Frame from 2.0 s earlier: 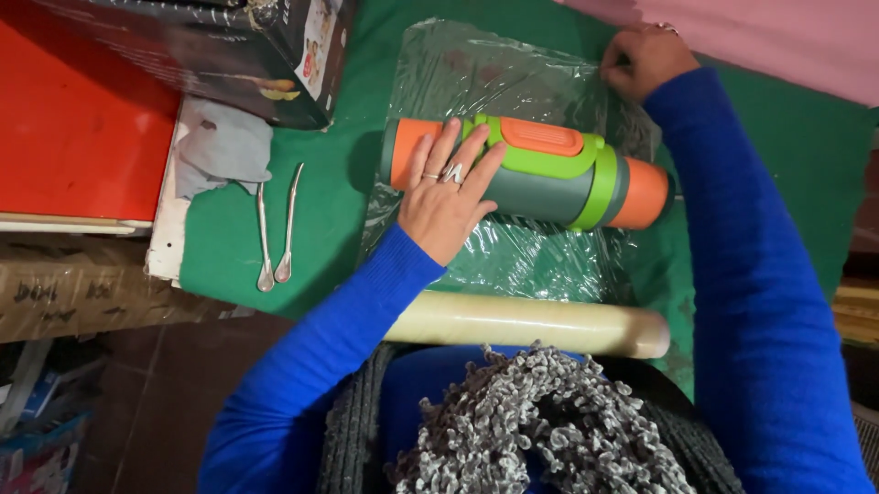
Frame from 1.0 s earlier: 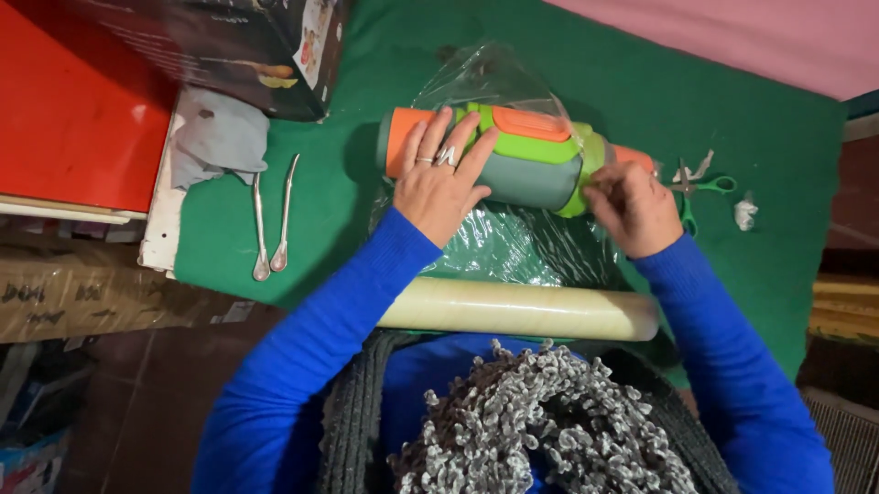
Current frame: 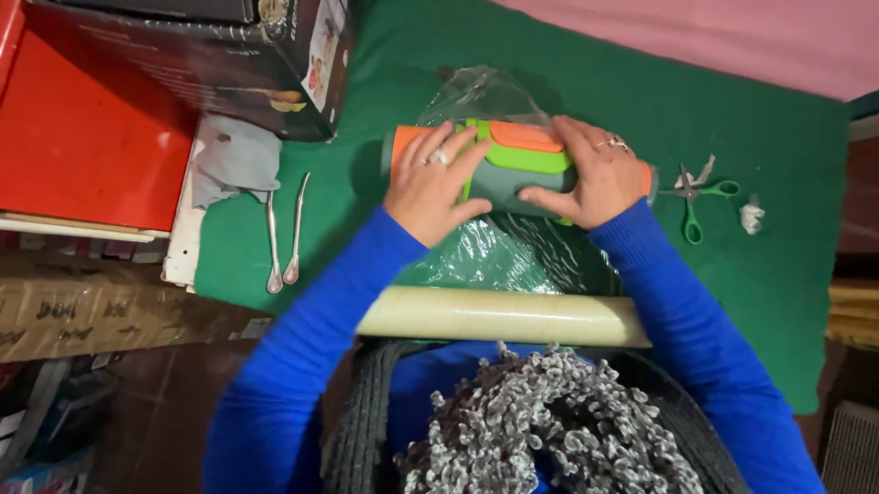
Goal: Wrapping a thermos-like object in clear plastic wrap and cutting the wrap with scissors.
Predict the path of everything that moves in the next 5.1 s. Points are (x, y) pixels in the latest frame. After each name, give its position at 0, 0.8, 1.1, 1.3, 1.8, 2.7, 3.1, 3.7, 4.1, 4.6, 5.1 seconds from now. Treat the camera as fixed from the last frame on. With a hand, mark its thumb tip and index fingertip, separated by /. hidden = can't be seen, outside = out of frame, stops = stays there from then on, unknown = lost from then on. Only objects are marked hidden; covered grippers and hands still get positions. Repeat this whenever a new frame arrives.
left hand: (484, 208)/(485, 142) (471, 101)/(510, 67) (448, 64)/(448, 58) (426, 73)/(418, 64) (394, 177)/(396, 175) (387, 172)/(379, 165) (391, 169)/(383, 166) (391, 185)/(385, 188) (378, 207)/(384, 202) (479, 103)/(450, 60) (480, 209)/(449, 125)
right hand: (522, 194)/(558, 120) (520, 211)/(570, 111) (522, 209)/(580, 108) (521, 206)/(579, 106) (517, 206)/(570, 110) (556, 172)/(567, 156) (565, 178)/(570, 171) (598, 179)/(598, 201) (601, 168)/(605, 198) (601, 177)/(617, 202) (600, 197)/(611, 215)

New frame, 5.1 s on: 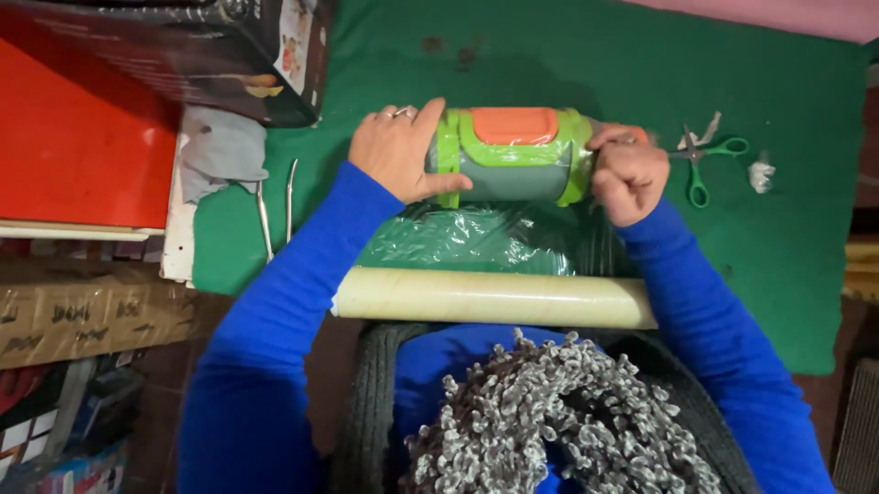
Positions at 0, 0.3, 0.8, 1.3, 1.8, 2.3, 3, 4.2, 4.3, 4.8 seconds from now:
grey, green and orange thermos: (514, 156) (517, 157) (513, 157) (512, 159) (516, 162) (518, 178) (515, 187) (515, 163) (515, 164) (513, 157)
roll of clear plastic wrap: (496, 298) (496, 298) (496, 298) (496, 298) (496, 298) (496, 298) (496, 298) (496, 298) (496, 298) (504, 261)
left hand: (473, 191)/(437, 102) (476, 190)/(431, 108) (472, 206)/(430, 109) (466, 212)/(426, 114) (457, 207)/(424, 118) (433, 225)/(427, 138) (418, 216)/(425, 140) (410, 202)/(343, 110) (410, 204)/(351, 142) (475, 287)/(480, 234)
right hand: (599, 173)/(611, 191) (585, 238)/(617, 246) (602, 185)/(599, 111) (639, 224)/(659, 121) (604, 207)/(592, 134) (597, 228)/(615, 148) (590, 231)/(605, 156) (584, 208)/(609, 136) (585, 208)/(608, 136) (585, 201)/(610, 128)

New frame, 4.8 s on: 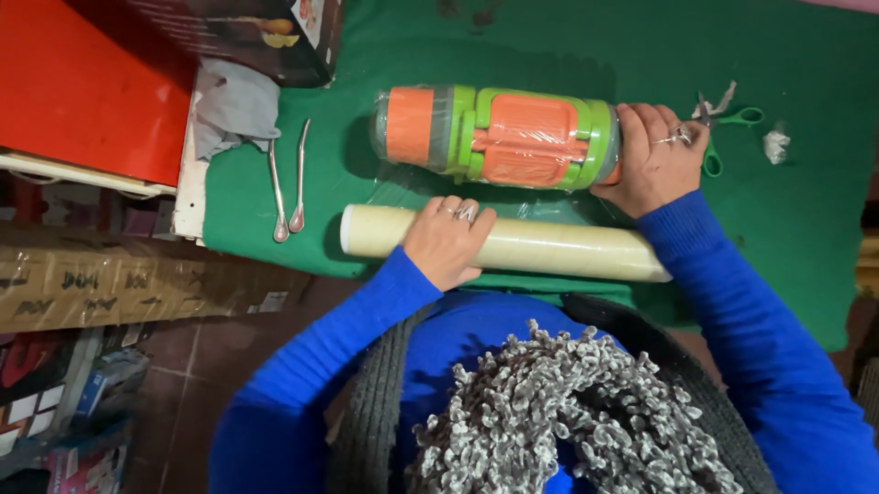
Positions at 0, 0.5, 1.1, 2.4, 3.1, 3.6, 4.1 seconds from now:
left hand: (477, 270)/(483, 217) (483, 245)/(475, 207) (354, 123)/(360, 97) (420, 159)/(435, 71) (414, 161)/(423, 80) (405, 160)/(417, 86) (405, 142)/(423, 73)
right hand: (592, 185)/(622, 109) (599, 170)/(627, 99) (599, 170)/(635, 97) (608, 170)/(638, 101) (659, 161)/(702, 99) (605, 179)/(611, 75) (591, 179)/(611, 99)

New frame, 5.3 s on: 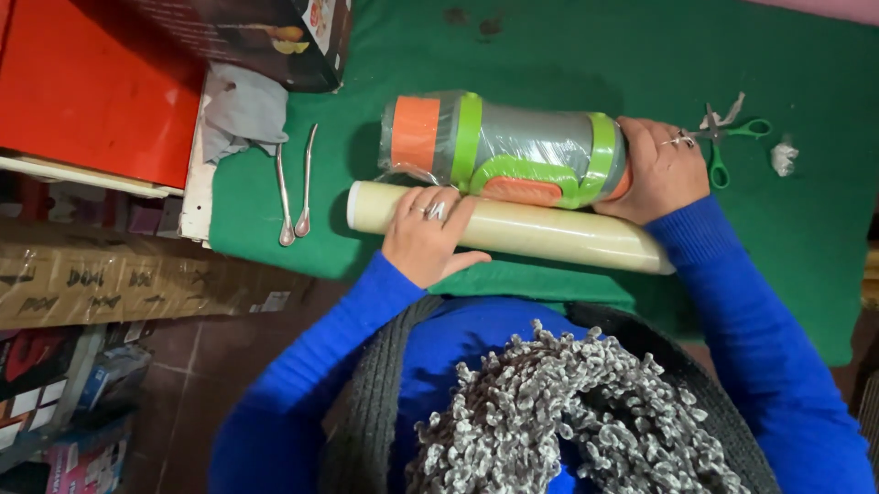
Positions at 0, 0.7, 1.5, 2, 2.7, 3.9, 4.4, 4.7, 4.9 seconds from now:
grey, green and orange thermos: (522, 152) (524, 125) (525, 125) (525, 134) (528, 134) (520, 140) (523, 143) (515, 137) (525, 126)
roll of clear plastic wrap: (511, 228) (513, 216) (507, 237) (511, 220) (511, 220) (511, 220) (511, 220) (506, 215) (509, 210)
left hand: (484, 255)/(471, 201) (479, 244)/(488, 185) (476, 264)/(467, 217) (439, 167)/(434, 56) (407, 165)/(412, 95) (393, 163)/(408, 87) (367, 153)/(373, 116) (476, 248)/(476, 185) (478, 241)/(479, 175)
right hand: (593, 198)/(619, 122) (601, 160)/(624, 88) (598, 180)/(625, 101) (610, 163)/(626, 100) (610, 168)/(659, 96) (603, 197)/(617, 116) (597, 184)/(620, 108) (601, 186)/(624, 109) (605, 175)/(631, 98)

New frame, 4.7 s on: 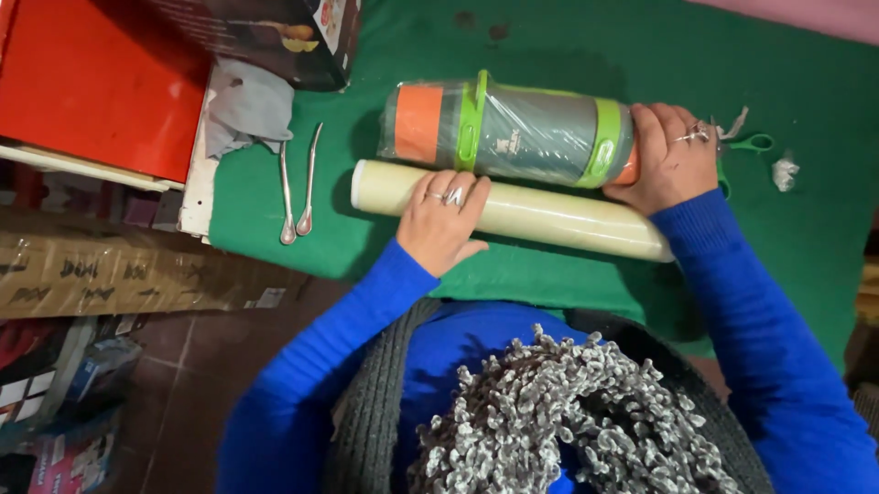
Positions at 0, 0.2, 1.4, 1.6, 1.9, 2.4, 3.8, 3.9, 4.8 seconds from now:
grey, green and orange thermos: (525, 134) (535, 124) (535, 126) (536, 134) (538, 137) (535, 134) (543, 132) (539, 132) (552, 125)
roll of clear plastic wrap: (514, 213) (516, 208) (523, 211) (524, 229) (524, 221) (527, 246) (540, 234) stops
left hand: (482, 245)/(486, 181) (483, 238)/(489, 172) (489, 234)/(501, 183) (496, 258)/(492, 212) (492, 246)/(503, 198) (490, 275)/(504, 221) (476, 183)/(491, 72) (465, 178)/(480, 73) (421, 145)/(431, 62)
right hand: (609, 188)/(637, 111) (613, 177)/(644, 100) (606, 195)/(633, 97) (606, 196)/(620, 108) (607, 195)/(615, 117) (613, 197)/(613, 117) (606, 199)/(625, 124) (608, 201)/(627, 121) (678, 204)/(717, 144)

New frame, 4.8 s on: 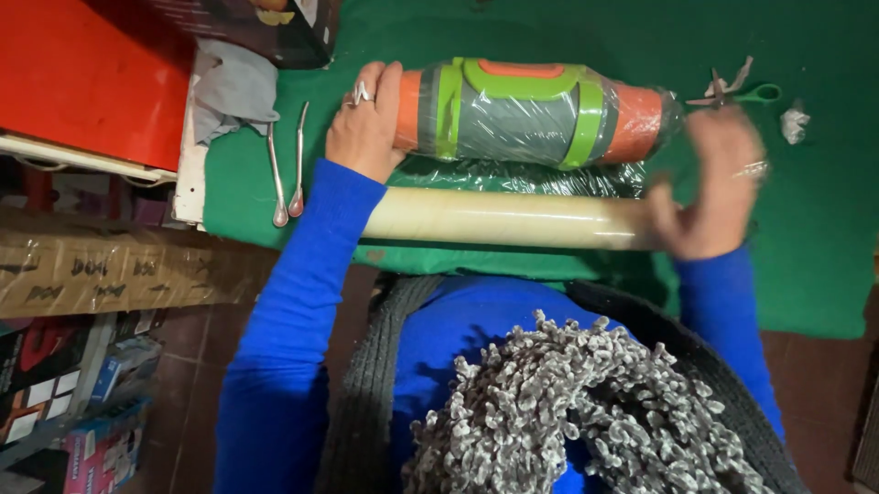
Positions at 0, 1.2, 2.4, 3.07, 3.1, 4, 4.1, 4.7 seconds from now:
grey, green and orange thermos: (519, 117) (508, 125) (523, 183) stops
roll of clear plastic wrap: (511, 220) (523, 190) (540, 136) (537, 126) (537, 126) (543, 132) stops
left hand: (397, 148)/(394, 65) (461, 151)/(454, 91) (471, 145)/(453, 89) (463, 130)/(458, 103) (463, 129)/(458, 103) (465, 137)/(461, 109) (464, 135)/(461, 109) (467, 165)/(464, 115)
right hand: (656, 185)/(686, 121) (563, 215)/(559, 164) (570, 171)/(573, 95) (553, 166)/(565, 82) (552, 164)/(568, 81) (559, 167)/(564, 109) (561, 167)/(563, 117) (545, 178)/(553, 107)

